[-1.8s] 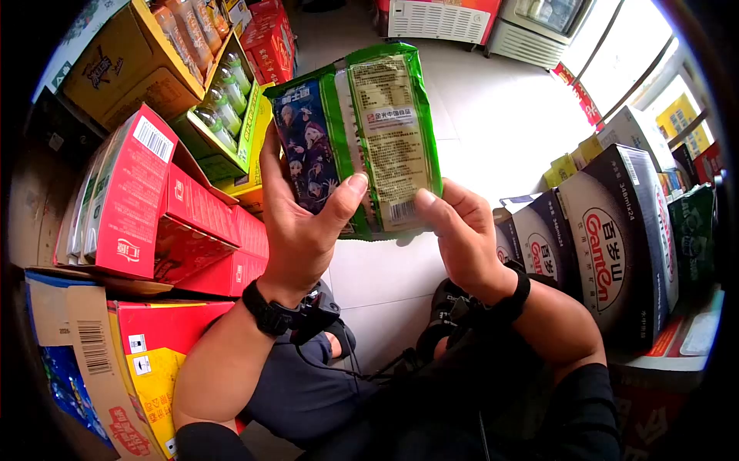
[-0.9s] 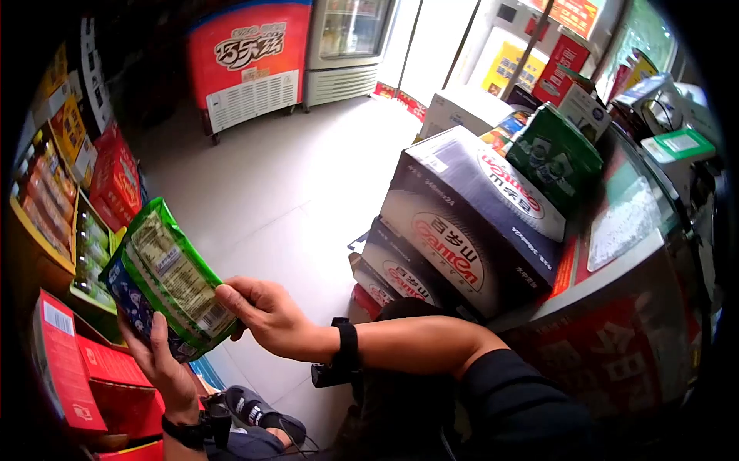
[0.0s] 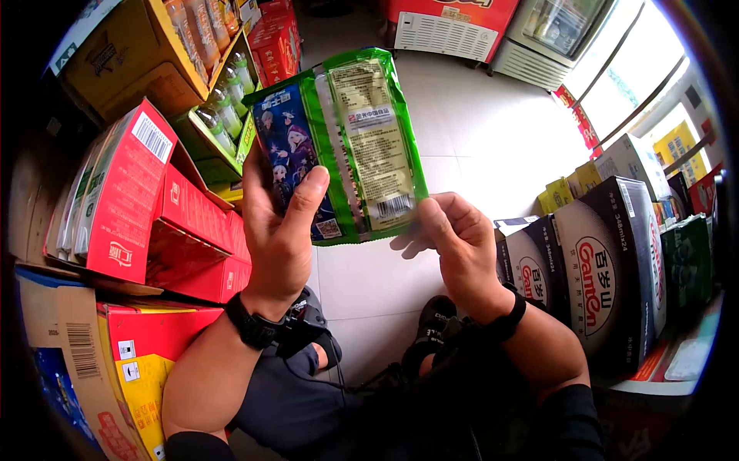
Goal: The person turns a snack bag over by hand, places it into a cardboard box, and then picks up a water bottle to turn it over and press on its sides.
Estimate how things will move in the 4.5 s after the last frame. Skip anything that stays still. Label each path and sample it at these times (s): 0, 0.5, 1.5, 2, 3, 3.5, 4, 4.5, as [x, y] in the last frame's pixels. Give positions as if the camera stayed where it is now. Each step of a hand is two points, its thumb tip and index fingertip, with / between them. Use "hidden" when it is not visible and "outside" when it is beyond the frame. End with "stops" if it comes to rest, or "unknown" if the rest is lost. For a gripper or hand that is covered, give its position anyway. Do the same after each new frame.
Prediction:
green snack bag: [338, 150] [376, 168] [382, 178] [359, 191] [352, 198] [375, 241] [387, 243] [390, 238]
left hand: [317, 171]/[284, 126] [328, 171]/[336, 139] [316, 163]/[337, 142] [270, 145]/[284, 155] [262, 148]/[279, 143] [320, 166]/[322, 191] [328, 170]/[335, 188] [325, 169]/[337, 184]
right hand: [429, 204]/[409, 207] [426, 206]/[408, 195] [418, 213]/[408, 197] [397, 241]/[387, 218] [387, 248]/[379, 226] [449, 195]/[426, 188] [462, 186]/[437, 189] [464, 187]/[442, 185]

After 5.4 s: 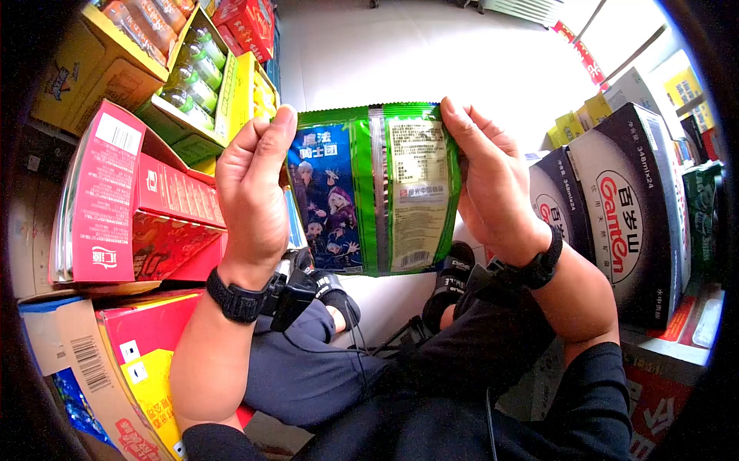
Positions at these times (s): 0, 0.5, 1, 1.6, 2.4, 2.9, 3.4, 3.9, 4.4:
green snack bag: [372, 189] [380, 189] [397, 168] [396, 168] [399, 164] stops
left hand: [283, 110]/[295, 130] [305, 108]/[323, 130] [358, 152]/[365, 144] [357, 149]/[364, 143] [355, 150]/[363, 139] stops
right hand: [453, 106]/[426, 110] [458, 99]/[436, 107] [483, 90]/[460, 89] [489, 82]/[464, 86] [486, 82]/[459, 91] [486, 82]/[456, 90] [487, 81]/[460, 91] stops

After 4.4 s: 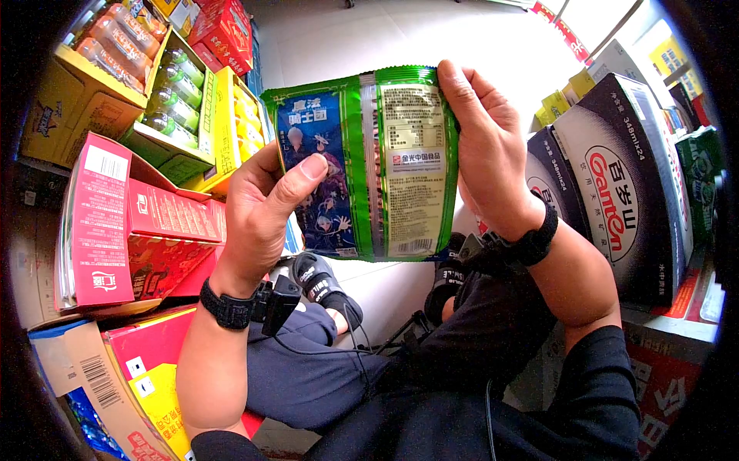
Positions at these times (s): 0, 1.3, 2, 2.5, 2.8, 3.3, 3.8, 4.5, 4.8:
green snack bag: [364, 164] [364, 164] [365, 164] [372, 164] [372, 163] [374, 162] [374, 158] [343, 205] [304, 174]
left hand: [317, 161]/[327, 141] [318, 159]/[327, 145] [319, 161]/[330, 144] [282, 150]/[315, 149] [299, 163]/[319, 152] [302, 166]/[319, 154] [304, 158]/[310, 126] [288, 149]/[387, 159] [199, 131]/[334, 104]
right hand: [448, 66]/[416, 84] [449, 69]/[418, 74] [450, 70]/[418, 73] [457, 62]/[427, 70] [456, 62]/[430, 72] [457, 66]/[430, 73] [459, 64]/[432, 74] [417, 89]/[384, 101] [368, 159]/[379, 109]

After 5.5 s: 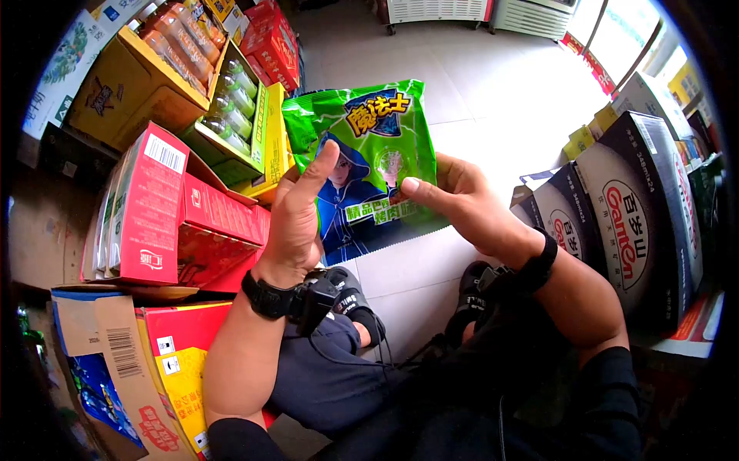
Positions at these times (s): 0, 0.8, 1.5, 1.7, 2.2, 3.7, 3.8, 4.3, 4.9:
green snack bag: [366, 169] [356, 189] [406, 116] [398, 127] [413, 116] [388, 190] [388, 186] [402, 170] [366, 183]
left hand: [332, 138]/[351, 129] [271, 136]/[293, 129] [372, 173]/[376, 169] [374, 171]/[377, 174] [370, 169]/[375, 175] [374, 176]/[373, 159] [383, 175]/[382, 155] [407, 211]/[401, 173] [361, 165]/[355, 142]
right hand: [406, 180]/[391, 176] [393, 207]/[386, 191] [441, 147]/[429, 131] [435, 156]/[423, 141] [447, 140]/[434, 129] [431, 151]/[416, 149] [434, 149]/[420, 143] [453, 131]/[444, 112] [412, 211]/[401, 155]

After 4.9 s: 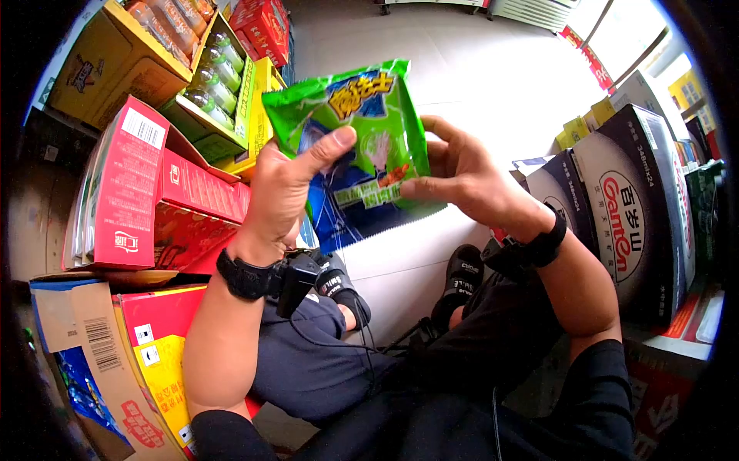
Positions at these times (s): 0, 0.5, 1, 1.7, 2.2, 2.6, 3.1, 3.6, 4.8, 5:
green snack bag: [356, 154] [347, 170] [366, 199] [379, 205] [370, 182] [369, 174] [359, 163] [353, 144] hidden [44, 348]
left hand: [352, 133]/[345, 110] [324, 118]/[324, 110] [351, 135]/[356, 135] [320, 123]/[342, 121] [280, 107]/[333, 106] [275, 109]/[303, 99] [253, 110]/[281, 94] [234, 101]/[296, 111] [293, 198]/[290, 151] [354, 149]/[351, 125]
right hand: [406, 187]/[395, 127] [394, 208]/[383, 155] [428, 125]/[412, 135] [432, 122]/[416, 132] [410, 144]/[395, 144] [412, 141]/[393, 140] [401, 155]/[391, 157] [411, 141]/[394, 138] unknown

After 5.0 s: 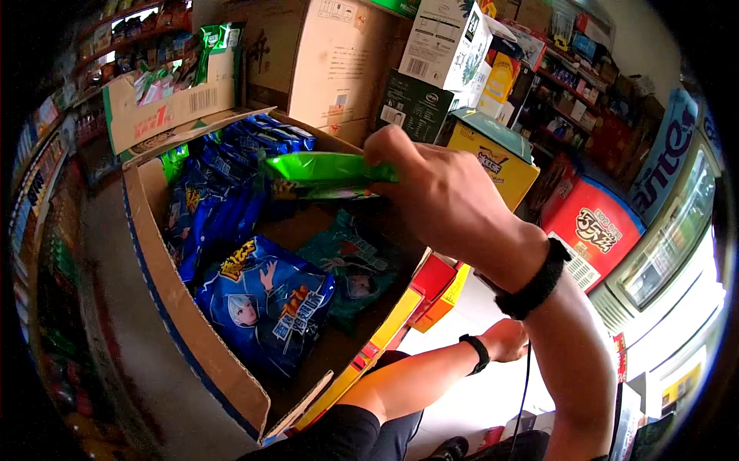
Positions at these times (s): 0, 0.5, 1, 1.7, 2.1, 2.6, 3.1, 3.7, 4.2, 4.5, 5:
green snack bag: [329, 175] [278, 198] [287, 196] [287, 196] hidden hidden hidden hidden hidden hidden hidden
left hand: [529, 343]/[533, 333] [539, 338]/[550, 331] [526, 357]/[533, 339] [496, 371]/[490, 359] [489, 353]/[493, 331] [514, 355]/[538, 342] [522, 323]/[547, 320] [474, 298]/[498, 277] [461, 317]/[467, 300] [490, 318]/[493, 291] [530, 390]/[555, 333]
right hand: [393, 183]/[386, 158] [334, 161]/[333, 152] [367, 212]/[374, 189] [531, 336]/[535, 322] [540, 355]/[548, 345] [553, 357]/[563, 350] [563, 356]/[581, 346] [536, 371]/[542, 369] [538, 369]/[553, 362] [560, 344]/[585, 338] [523, 373]/[562, 335]

